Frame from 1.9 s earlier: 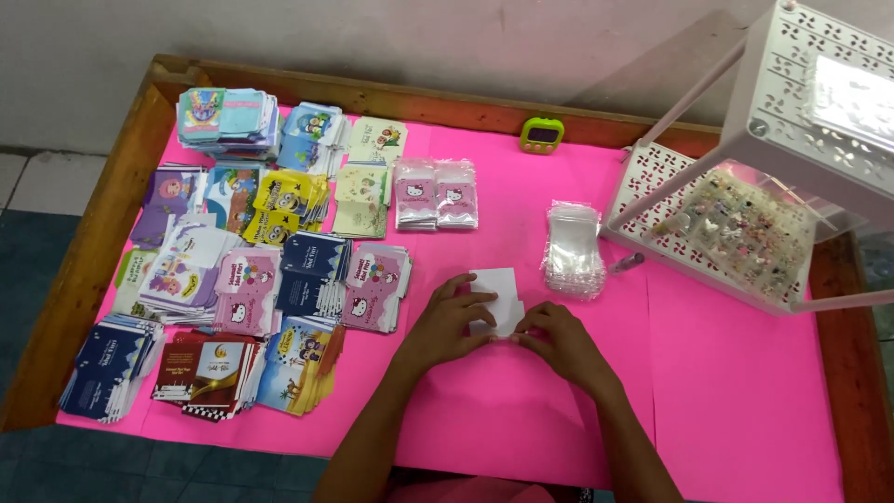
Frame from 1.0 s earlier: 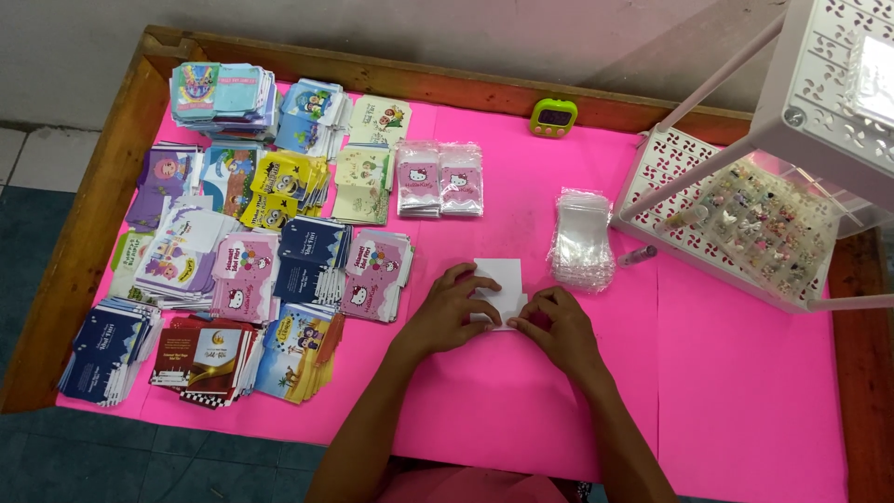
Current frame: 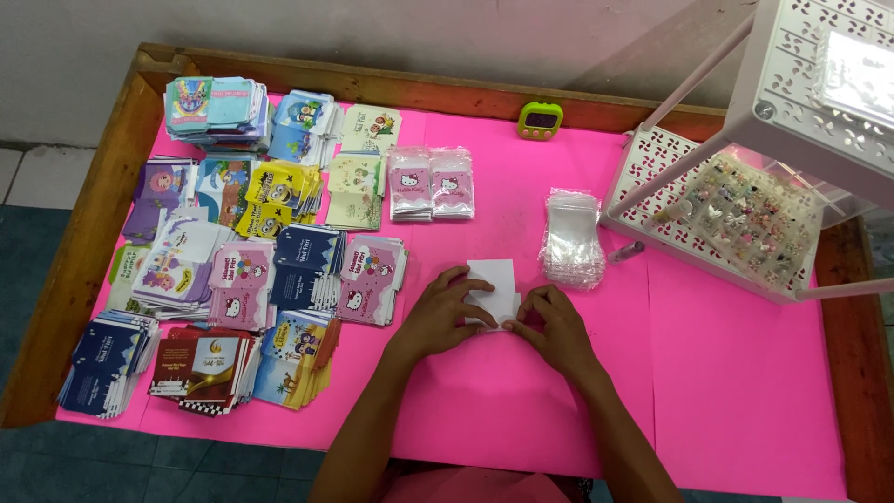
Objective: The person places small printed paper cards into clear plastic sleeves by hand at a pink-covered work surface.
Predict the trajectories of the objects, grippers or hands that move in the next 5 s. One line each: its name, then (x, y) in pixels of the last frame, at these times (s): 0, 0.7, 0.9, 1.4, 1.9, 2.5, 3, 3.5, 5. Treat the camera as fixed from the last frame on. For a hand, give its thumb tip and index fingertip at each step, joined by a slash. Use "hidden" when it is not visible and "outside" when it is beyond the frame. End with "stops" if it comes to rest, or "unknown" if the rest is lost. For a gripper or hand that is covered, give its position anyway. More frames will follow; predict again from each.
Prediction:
pink Hello Kitty paper card with white back: (492, 292) (494, 294) (496, 294) (495, 292) (493, 294) (494, 294) (483, 292) (478, 309) (480, 315)
left hand: (482, 330)/(490, 326) (464, 328)/(491, 323) (467, 330)/(491, 320) (467, 336)/(479, 330) (467, 339)/(477, 334) (467, 341)/(475, 339) (462, 357)/(478, 335) (484, 327)/(501, 314) (485, 310)/(499, 299)
right hand: (509, 324)/(523, 322) (519, 319)/(527, 309) (489, 338)/(501, 350) (484, 331)/(496, 346) (508, 334)/(521, 347) (490, 335)/(501, 346) (505, 320)/(522, 319) (507, 308)/(512, 289) (509, 315)/(511, 300)

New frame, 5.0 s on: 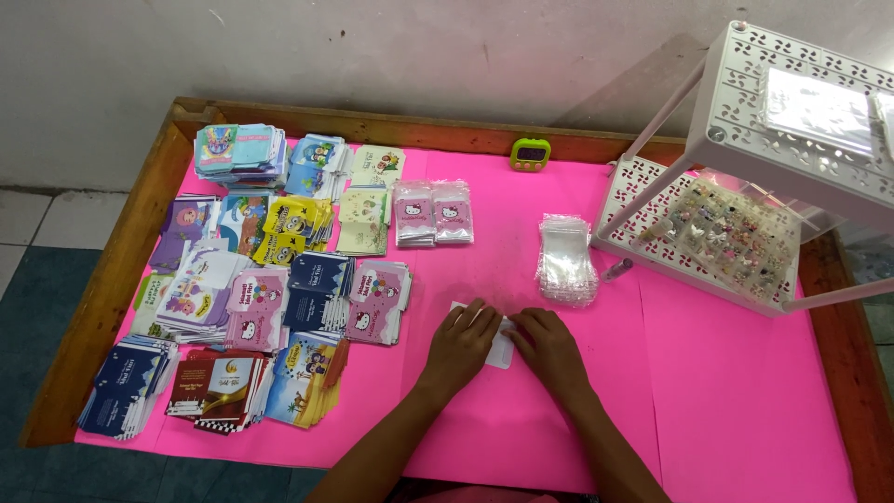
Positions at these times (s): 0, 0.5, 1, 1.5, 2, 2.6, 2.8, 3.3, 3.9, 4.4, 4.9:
right hand: (509, 332)/(511, 319) (514, 334)/(514, 319) (519, 337)/(517, 321) (524, 333)/(508, 313) (526, 337)/(520, 326) (497, 312)/(506, 323) (493, 314)/(505, 324) (518, 320)/(529, 331) (506, 319)/(513, 330) (525, 320)/(532, 333) (514, 332)/(519, 325)

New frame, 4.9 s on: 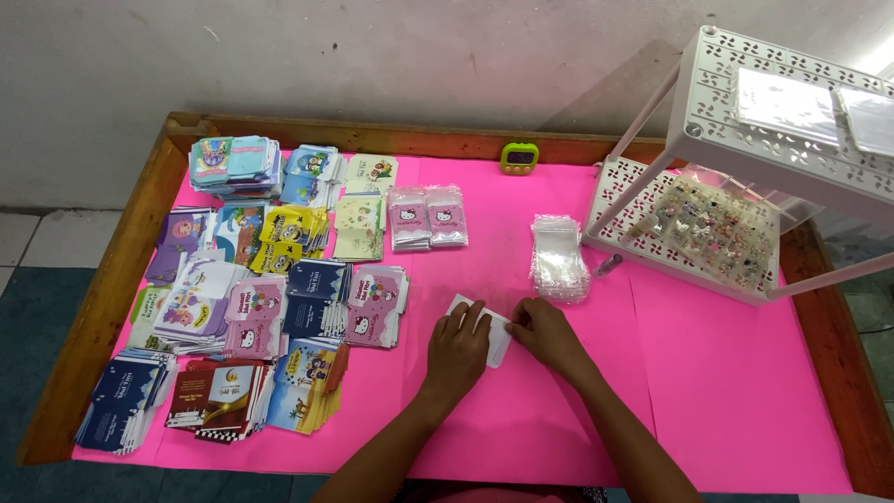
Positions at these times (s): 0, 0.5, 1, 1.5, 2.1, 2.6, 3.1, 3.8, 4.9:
pink Hello Kitty paper card with white back: (479, 330) (479, 329) (503, 266) (514, 283) (513, 283) (524, 292) (506, 285) (509, 299) (507, 301)
left hand: (484, 326)/(487, 318) (485, 326)/(484, 316) (496, 326)/(492, 318) (495, 312)/(495, 310) (488, 308)/(490, 310) (493, 310)/(495, 314) (479, 303)/(479, 301) (489, 315)/(496, 315) (489, 314)/(491, 315)
right hand: (509, 331)/(513, 324) (508, 331)/(514, 326) (511, 303)/(515, 296) (498, 309)/(503, 322) (506, 298)/(495, 327) (491, 290)/(492, 319) (553, 293)/(536, 290) (505, 307)/(507, 309) (501, 313)/(509, 314)

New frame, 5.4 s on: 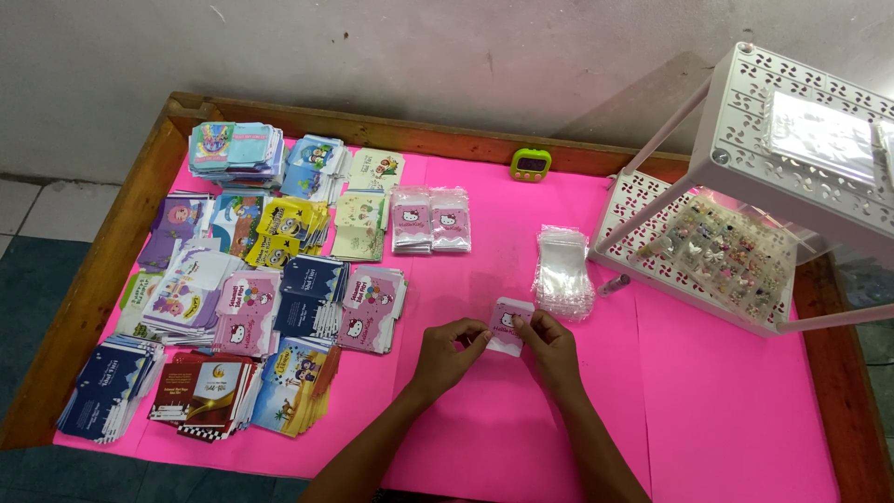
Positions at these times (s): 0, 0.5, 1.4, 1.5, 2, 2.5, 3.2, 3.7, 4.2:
pink Hello Kitty paper card with white back: (508, 326) (506, 327) (495, 320) (494, 322) (494, 325) (494, 326) (494, 331) (484, 342) (478, 364)
left hand: (485, 333)/(490, 333) (482, 333)/(484, 332) (471, 328)/(473, 328) (471, 327)/(472, 326) (469, 329)/(472, 330) (470, 328)/(472, 330) (468, 334)/(472, 334) (481, 331)/(474, 312) (481, 332)/(481, 335)
right hand: (513, 321)/(515, 331) (518, 314)/(516, 326) (491, 340)/(500, 344) (494, 342)/(502, 346) (490, 345)/(499, 334) (495, 343)/(496, 333) (500, 334)/(503, 342) (497, 331)/(487, 329) (488, 340)/(481, 350)

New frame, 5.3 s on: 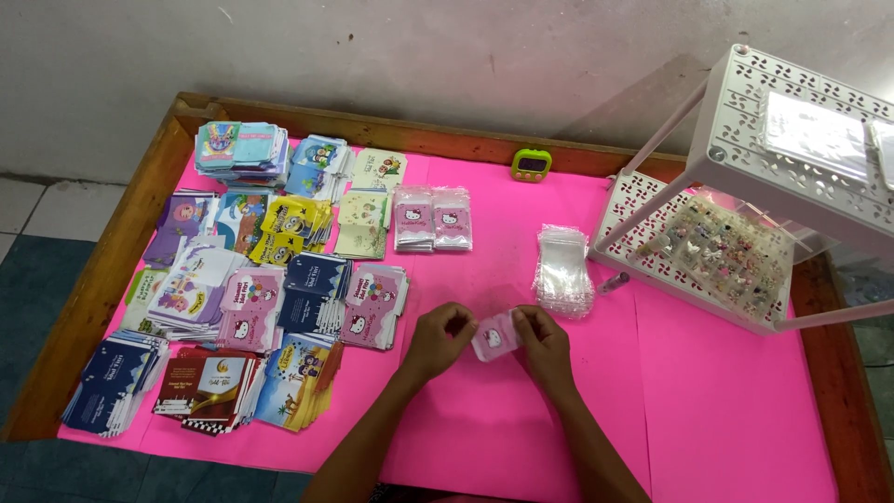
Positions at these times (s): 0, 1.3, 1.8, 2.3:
left hand: (475, 323)/(473, 323) (476, 349)/(466, 348) (482, 322)/(481, 328) (484, 326)/(484, 325)
right hand: (515, 315)/(506, 315) (512, 319)/(505, 325) (503, 320)/(494, 312) (494, 329)/(492, 329)

